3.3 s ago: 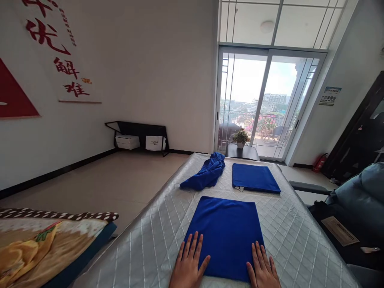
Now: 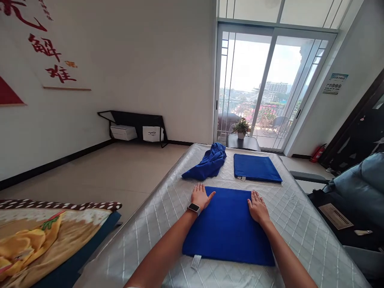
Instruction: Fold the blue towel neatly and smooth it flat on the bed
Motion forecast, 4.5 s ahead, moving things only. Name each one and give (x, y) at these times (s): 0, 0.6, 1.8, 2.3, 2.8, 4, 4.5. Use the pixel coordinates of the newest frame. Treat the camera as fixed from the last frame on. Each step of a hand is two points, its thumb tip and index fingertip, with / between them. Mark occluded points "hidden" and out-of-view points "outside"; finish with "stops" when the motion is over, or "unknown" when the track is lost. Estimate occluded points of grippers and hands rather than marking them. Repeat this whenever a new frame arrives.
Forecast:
left hand: (215, 192)/(206, 185) (250, 200)/(246, 192) (218, 192)/(212, 185) (253, 202)/(251, 193) (217, 193)/(213, 186) (204, 191)/(204, 186) (245, 206)/(245, 198)

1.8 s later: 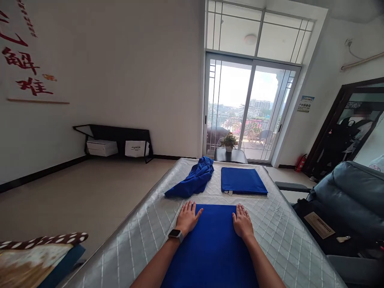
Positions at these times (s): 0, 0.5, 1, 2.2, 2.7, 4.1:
left hand: (203, 209)/(197, 202) (239, 217)/(237, 208) (202, 211)/(198, 203) (188, 209)/(189, 204) (230, 222)/(231, 213) (215, 213)/(207, 204)
right hand: (234, 214)/(238, 205) (236, 217)/(237, 207) (235, 215)/(237, 206) (237, 215)/(239, 205) (237, 216)/(239, 206) (236, 225)/(239, 214)

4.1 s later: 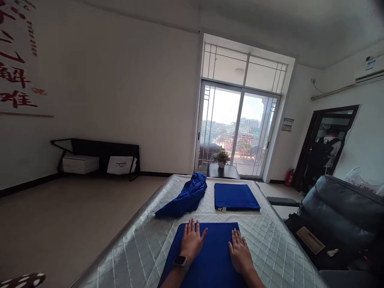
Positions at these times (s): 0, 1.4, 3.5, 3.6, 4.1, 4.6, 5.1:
left hand: (209, 230)/(200, 222) (222, 259)/(217, 241) outside/(180, 280) outside/(193, 271) (221, 259)/(217, 243) (187, 264)/(179, 246) (202, 242)/(194, 233)
right hand: (230, 243)/(233, 231) (232, 266)/(234, 250) (233, 274)/(236, 257) (232, 265)/(236, 249) (232, 263)/(235, 247) (230, 248)/(233, 236) (229, 234)/(232, 224)

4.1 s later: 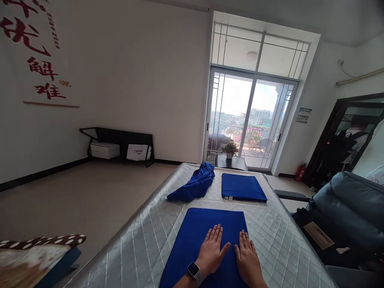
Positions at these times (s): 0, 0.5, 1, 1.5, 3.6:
left hand: (226, 243)/(223, 228) (195, 243)/(188, 227) (209, 226)/(201, 217) (230, 223)/(226, 213) (252, 227)/(253, 230)
right hand: (237, 247)/(240, 234) (235, 234)/(238, 223) (235, 222)/(238, 213) (236, 222)/(238, 212) unknown

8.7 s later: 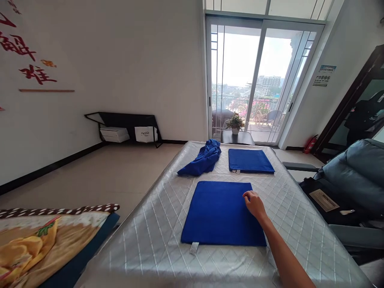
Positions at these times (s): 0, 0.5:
right hand: (246, 197)/(242, 195) (243, 195)/(244, 187)

